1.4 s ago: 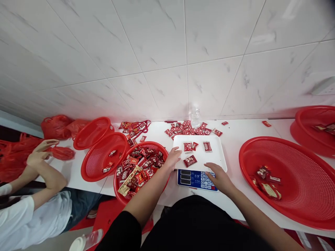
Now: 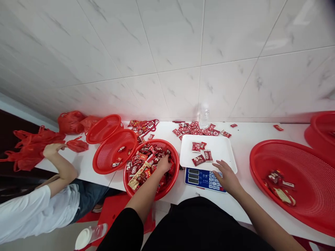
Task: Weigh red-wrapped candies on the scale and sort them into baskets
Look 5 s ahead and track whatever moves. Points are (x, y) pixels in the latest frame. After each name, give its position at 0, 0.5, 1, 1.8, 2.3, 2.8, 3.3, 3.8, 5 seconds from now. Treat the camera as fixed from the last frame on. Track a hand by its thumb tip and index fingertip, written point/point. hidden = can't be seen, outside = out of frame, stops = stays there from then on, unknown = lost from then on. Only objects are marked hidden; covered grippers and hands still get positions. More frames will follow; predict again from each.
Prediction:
larger red snack packet: hidden (169, 152) (219, 169) (230, 172) (226, 164) (210, 145) (222, 151) stops
left hand: (169, 163)/(170, 157) (165, 152)/(167, 148) (207, 162)/(211, 161) (202, 153)/(200, 144) (200, 159)/(199, 150) (186, 165)/(186, 157) (187, 166)/(187, 159) (209, 150)/(206, 140) (207, 149)/(204, 142)
right hand: (214, 171)/(212, 165) (219, 174)/(217, 167) (217, 166)/(212, 163) (230, 170)/(222, 168) (224, 165)/(222, 164) (213, 156)/(212, 149) (218, 163)/(215, 154) (228, 176)/(226, 166) (224, 178)/(220, 172)

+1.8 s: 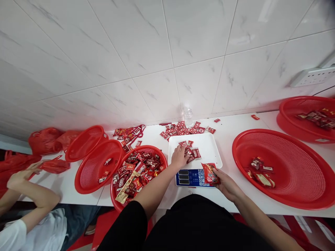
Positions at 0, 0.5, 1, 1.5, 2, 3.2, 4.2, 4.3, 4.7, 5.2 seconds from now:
larger red snack packet: (210, 173) (207, 166) (192, 148) (203, 152) stops
left hand: (189, 155)/(186, 146) (187, 162)/(186, 152) (174, 170)/(173, 162) (175, 171)/(175, 164) (194, 151)/(191, 141) (193, 150)/(190, 143) (189, 155)/(189, 153) (189, 160)/(186, 150) (190, 161)/(190, 151) (187, 163)/(184, 156)
right hand: (214, 168)/(208, 167) (209, 164)/(207, 163) (199, 156)/(197, 149) (205, 162)/(202, 153) (214, 174)/(212, 164) (210, 177)/(207, 172) (209, 182)/(205, 175) (210, 182)/(207, 176) (208, 183)/(204, 177) (203, 175)/(199, 168)

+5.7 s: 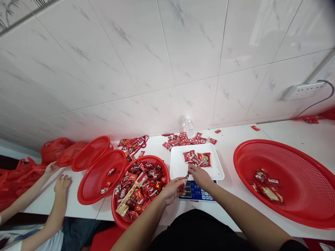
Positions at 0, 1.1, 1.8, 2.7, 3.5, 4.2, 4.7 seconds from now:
handful of red-wrapped candies: (192, 158) (191, 158) (191, 158) (188, 155) (189, 161) (186, 168) (183, 179)
larger red snack packet: (205, 160) (205, 160) (205, 160) (201, 157) (193, 161) (197, 166) (187, 173)
left hand: (184, 180)/(185, 180) (181, 180)/(181, 178) (183, 170)/(188, 174) (189, 150)/(187, 151) (193, 154)/(191, 155) (187, 163)/(188, 161) unknown
right hand: (195, 175)/(187, 170) (191, 174)/(187, 173) (190, 179)/(189, 181) (202, 159)/(201, 154) (193, 162)/(189, 157) (197, 167)/(195, 157) (186, 180)/(185, 162)

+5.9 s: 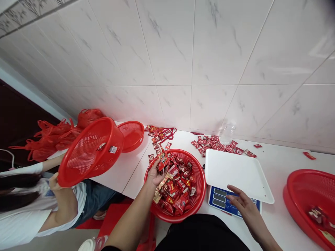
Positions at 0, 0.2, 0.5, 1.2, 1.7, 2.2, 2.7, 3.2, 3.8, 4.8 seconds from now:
handful of red-wrapped candies: (162, 164) (155, 159) (140, 155) (142, 157) stops
larger red snack packet: (163, 163) (156, 158) (140, 153) (138, 155) stops
few red-wrapped candies: hidden hidden hidden hidden hidden hidden (186, 162) (222, 175) (234, 172) (231, 168)
left hand: (161, 159)/(162, 158) (153, 154)/(155, 153) (135, 150)/(137, 149) (190, 169)/(189, 164) (193, 178)/(194, 169) (192, 172)/(189, 164) (191, 164)/(190, 160) (227, 170)/(223, 168) (219, 158)/(218, 158) (203, 170)/(197, 164)
right hand: (232, 194)/(229, 187) (230, 194)/(228, 187) (230, 195)/(228, 187) (230, 193)/(227, 187) (232, 194)/(228, 188) (231, 195)/(227, 189) (233, 197)/(229, 191) (229, 183)/(227, 174) (248, 181)/(246, 181) (242, 187)/(240, 184)

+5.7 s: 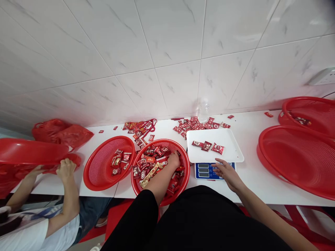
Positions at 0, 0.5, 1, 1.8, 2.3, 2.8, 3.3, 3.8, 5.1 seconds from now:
few red-wrapped candies: hidden hidden (176, 156) (198, 149) (203, 152) (203, 152) (203, 152) (203, 152) (204, 148)
left hand: (185, 156)/(181, 152) (180, 151)/(178, 151) (179, 151)/(176, 152) (198, 146)/(194, 142) (195, 146)/(194, 143) (194, 147)/(192, 145) (182, 163)/(181, 158) (191, 172)/(184, 159) (192, 173)/(185, 163)
right hand: (216, 162)/(215, 159) (216, 164)/(216, 161) (216, 164)/(215, 161) (219, 164)/(217, 162) (210, 163)/(208, 160) (212, 161)/(211, 157) (213, 155)/(214, 145) (220, 147)/(217, 143) (200, 151)/(197, 143)

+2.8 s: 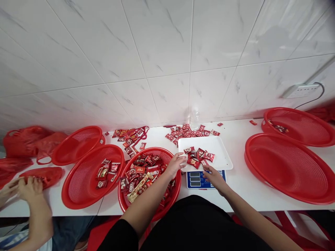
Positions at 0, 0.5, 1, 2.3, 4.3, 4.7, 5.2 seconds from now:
few red-wrapped candies: (200, 153) (200, 153) (200, 153) (194, 155) (274, 177) stops
few red-wrapped candies: (195, 162) (195, 162) (195, 162) (195, 157) (276, 185) stops
left hand: (185, 157)/(184, 154) (174, 174)/(173, 168) (183, 183)/(176, 170) (184, 184)/(177, 173) (176, 175)/(175, 169) (174, 173)/(168, 163) (171, 171)/(171, 169)
right hand: (203, 171)/(202, 166) (205, 164)/(205, 154) (211, 156)/(209, 152) (192, 160)/(189, 152) (284, 163)/(281, 160) (236, 163)/(234, 160) (216, 178)/(213, 175)

